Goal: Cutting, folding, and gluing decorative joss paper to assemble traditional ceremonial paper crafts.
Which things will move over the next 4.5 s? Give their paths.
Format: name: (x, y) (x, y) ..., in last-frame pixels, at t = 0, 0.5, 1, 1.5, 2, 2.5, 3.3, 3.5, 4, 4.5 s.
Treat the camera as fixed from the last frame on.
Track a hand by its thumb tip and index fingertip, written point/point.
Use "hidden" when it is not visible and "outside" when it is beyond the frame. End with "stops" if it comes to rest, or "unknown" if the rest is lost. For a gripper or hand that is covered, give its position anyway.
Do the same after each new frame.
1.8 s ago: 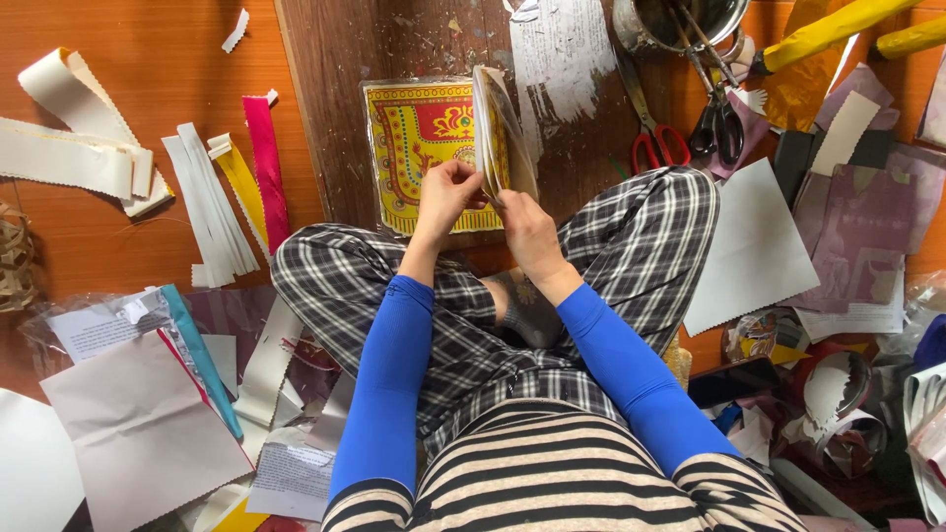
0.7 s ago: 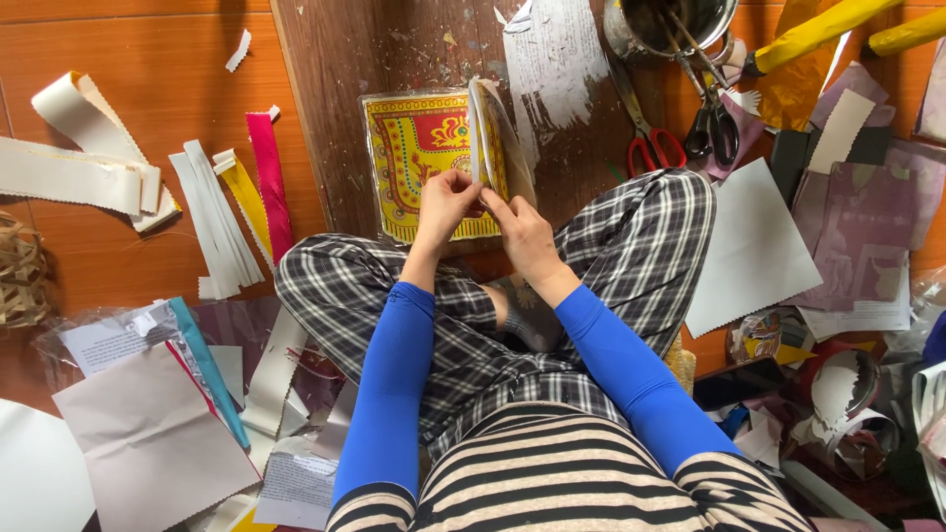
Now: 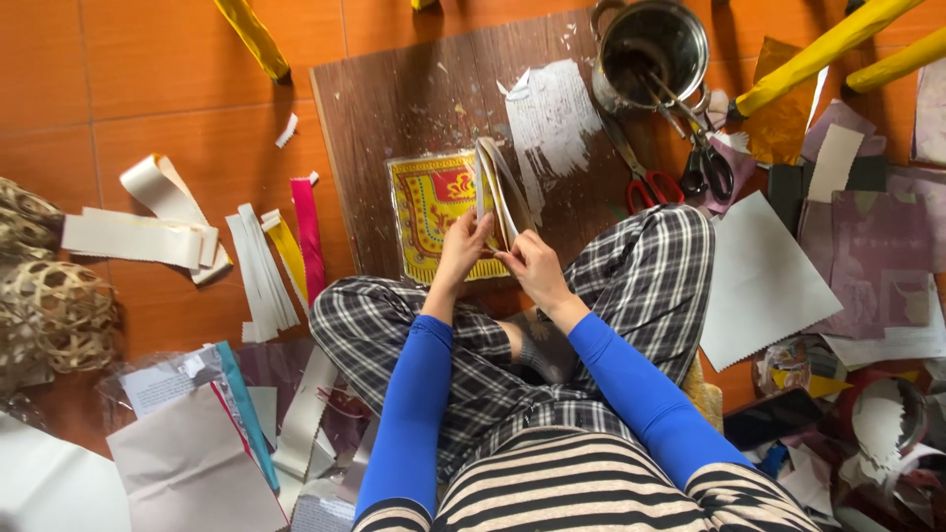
clear plastic packet of joss paper: (451, 210) (447, 208) (444, 208) (440, 195) (461, 200) (478, 202) (472, 207) (463, 193) (489, 221) (466, 194)
stack of yellow and red joss paper: hidden hidden hidden hidden hidden hidden (452, 337) (500, 272) (365, 95) (345, 135)
small red patterned sheet with white back: hidden hidden hidden hidden hidden (502, 178) (496, 199) (493, 191) (511, 182) (484, 184)
left hand: (491, 217)/(491, 213) (493, 227)/(494, 216) (496, 219)/(490, 218) (493, 253)/(482, 239) (470, 248)/(456, 235) (458, 240)/(470, 225) (450, 216)/(472, 199) (456, 216)/(479, 202) (461, 237)/(473, 221) (437, 240)/(448, 238)
right hand: (497, 254)/(519, 255) (501, 253)/(503, 218) (502, 232)/(497, 210) (510, 248)/(501, 234) (510, 273)/(503, 238) (478, 279)/(458, 247) (513, 377)/(464, 351) (592, 283)/(563, 257) (387, 158)/(355, 148) (463, 280)/(458, 268)

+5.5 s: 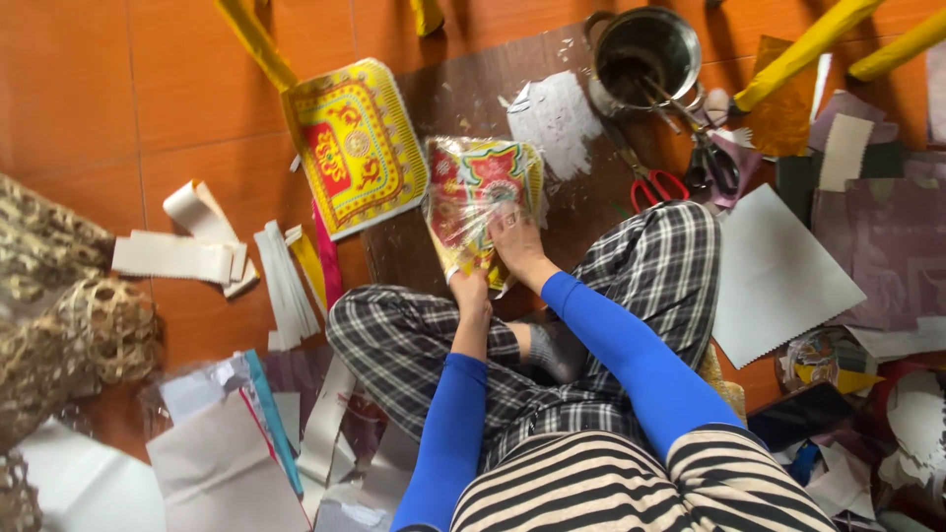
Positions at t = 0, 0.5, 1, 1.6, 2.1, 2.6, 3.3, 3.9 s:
clear plastic packet of joss paper: (482, 204) (484, 214) (492, 206) (491, 193) (488, 191) stops
small red patterned sheet with white back: (500, 185) (656, 173) (780, 165) stops
rounded yellow patterned sheet with white back: hidden (495, 212) (503, 202) (486, 184) (476, 185) (477, 179) (470, 182) (467, 182)
left hand: (487, 265)/(472, 244) (485, 253)/(475, 242) (490, 237)/(486, 228) (482, 211)/(480, 208) (483, 205)/(472, 209) (487, 202)/(470, 207) (482, 202)/(483, 204) (483, 202)/(488, 207)
right hand: (498, 230)/(496, 211) (691, 207)/(680, 206) (642, 258)/(641, 233) (530, 355)/(513, 363) (525, 251)/(517, 245) (525, 249)/(516, 243) (523, 253)/(510, 246) (522, 249)/(504, 237)

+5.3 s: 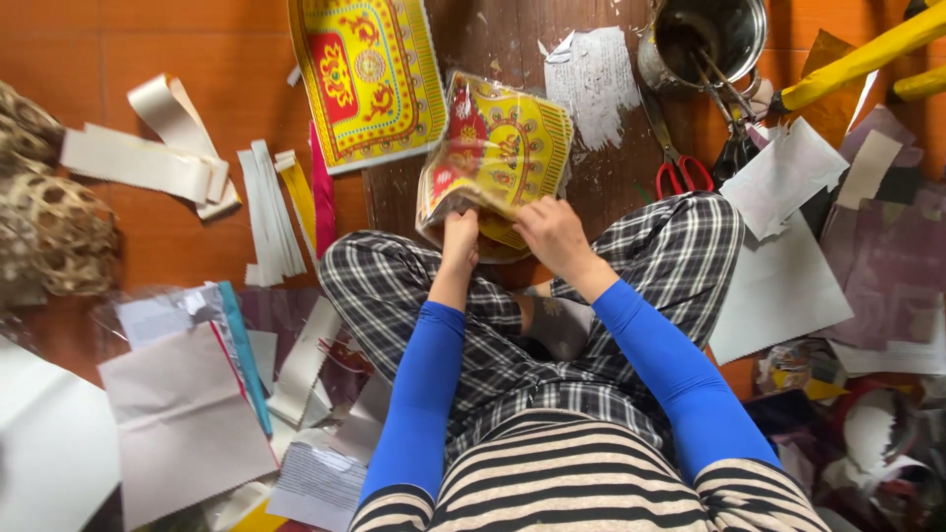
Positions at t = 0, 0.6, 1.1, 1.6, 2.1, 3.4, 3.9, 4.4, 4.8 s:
clear plastic packet of joss paper: (495, 166) (627, 174) (613, 195) (580, 203) (536, 195) (488, 135) (489, 144) (690, 109) (690, 109)
stack of yellow and red joss paper: (367, 77) (367, 77) (367, 77) (367, 77) (367, 77) (367, 38) (369, 48) (488, 87) (573, 185)
rounded yellow patterned sheet with white back: (503, 155) (582, 285) (921, 252) (940, 235) stops
left hand: (477, 204)/(481, 197) (478, 194)/(480, 186) (452, 228)/(450, 220) (449, 213)/(415, 194) (471, 188)/(468, 173) (358, 113)/(328, 106) (334, 103)/(331, 93) (375, 150)/(382, 113) (483, 155)/(483, 139)
right hand: (515, 226)/(522, 219) (559, 303)/(559, 292) (924, 334)/outside (771, 249)/(791, 238) (576, 191)/(589, 186) (556, 203)/(553, 194) (539, 209)/(534, 198) (548, 201)/(544, 208) (631, 146)/(622, 137)

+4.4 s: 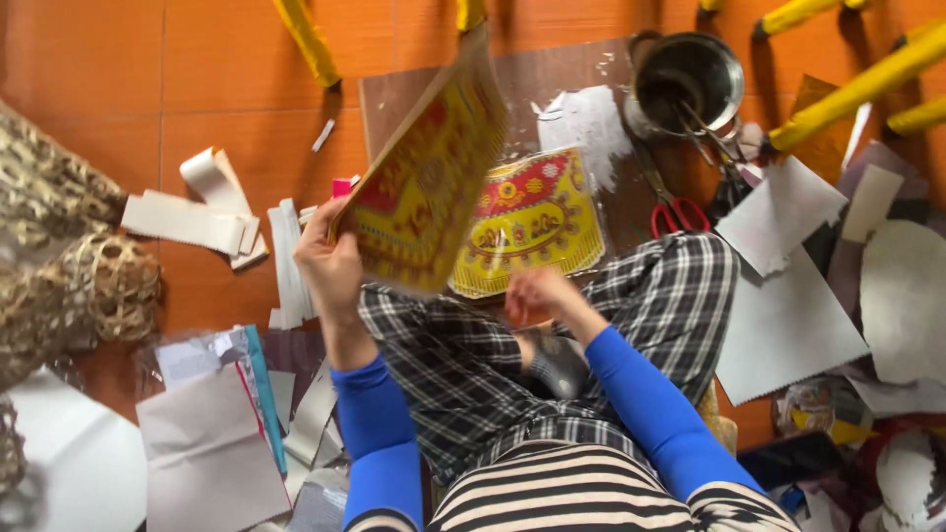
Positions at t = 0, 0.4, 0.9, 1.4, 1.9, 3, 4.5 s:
stack of yellow and red joss paper: (424, 177) (536, 252) (518, 235) (518, 245) (519, 246) (512, 250) (512, 250)
yellow paper horse: hidden hidden hidden hidden hidden outside (462, 18)
long thin glue stick: (705, 132) (705, 132) (705, 132) (705, 132) (705, 132) (705, 132) (688, 117)
left hand: (346, 227)/(351, 197) (458, 226)/(459, 212) (439, 225)/(418, 221) (450, 235)/(439, 219) (440, 232)/(422, 212) outside (408, 252)/(384, 229)
right hand: (526, 266)/(525, 271) (600, 214)/(592, 206) (585, 215)/(603, 191) (586, 220)/(595, 220) (484, 254)/(479, 226) (490, 240)/(498, 213) (678, 145)/(678, 148)

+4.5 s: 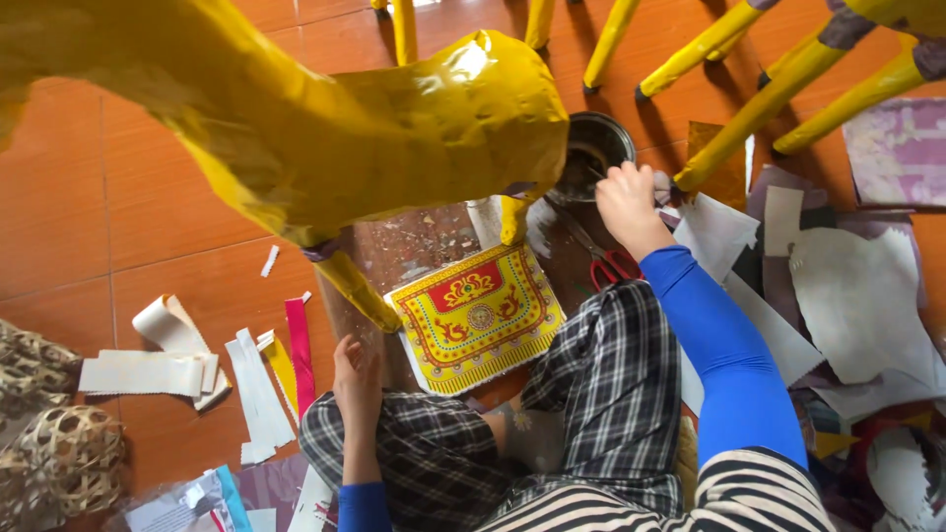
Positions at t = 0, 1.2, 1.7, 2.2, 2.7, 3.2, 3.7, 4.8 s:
yellow paper horse: (377, 136) (434, 127) (414, 127) (410, 138) (410, 132) (419, 139) (390, 151) (385, 150)
long thin glue stick: (597, 171) (533, 138) (252, 93) (253, 128) (323, 172) (410, 255) (573, 181) (569, 198)
left hand: (375, 353)/(348, 336) (406, 320)/(383, 299) (391, 311)/(376, 309) (388, 313)/(377, 313) (398, 316)/(386, 313) (402, 320)/(386, 309) (391, 321)/(379, 307) (386, 317)/(381, 311)
right hand: (602, 193)/(604, 195) (581, 228)/(560, 211) (367, 203)/(349, 178) (362, 193)/(357, 172) (414, 249)/(399, 231) (454, 299)/(450, 298) (559, 239)/(559, 239) (557, 247)/(545, 240)

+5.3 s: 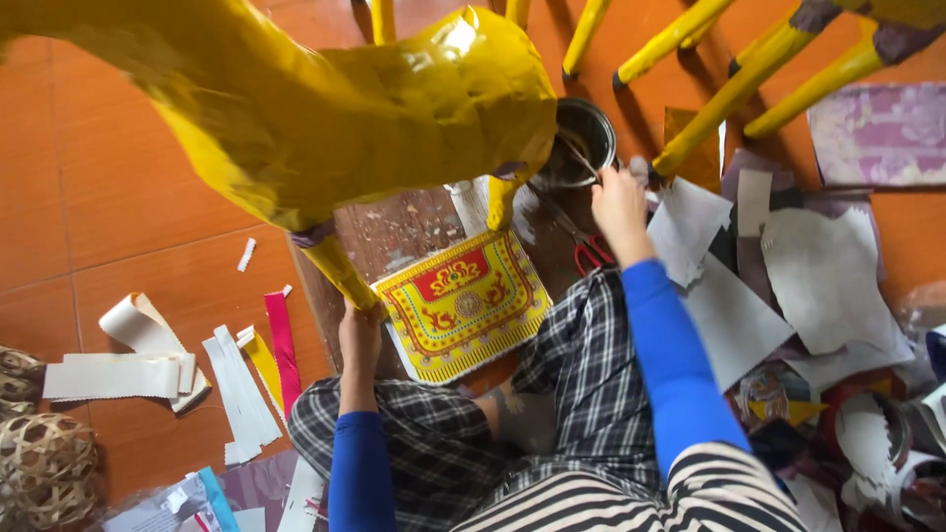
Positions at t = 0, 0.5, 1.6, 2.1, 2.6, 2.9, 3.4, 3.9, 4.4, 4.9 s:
yellow paper horse: (384, 121) (396, 90) stops
long thin glue stick: (584, 160) (587, 130) (597, 170) (597, 170) (597, 170) (597, 170) (597, 170) hidden hidden hidden
narrow white paper strip: hidden hidden hidden hidden hidden hidden hidden (215, 378) (208, 375) (144, 405)
left hand: (379, 302)/(362, 289) (407, 334)/(393, 337) (450, 342)/(410, 284) (451, 341)/(411, 282) (442, 327)/(411, 280) (435, 323)/(412, 297) (261, 341)/(259, 342) (197, 308)/(185, 313) (187, 311)/(183, 311) (145, 324)/(146, 318)
right hand: (594, 179)/(598, 171) (598, 161)/(599, 161) (532, 290)/(525, 286) (532, 267)/(525, 258) (557, 275)/(557, 270) (665, 225)/(659, 222) (546, 237)/(549, 226) (558, 257)/(565, 255) (554, 252)/(561, 253) (412, 283)/(406, 273)

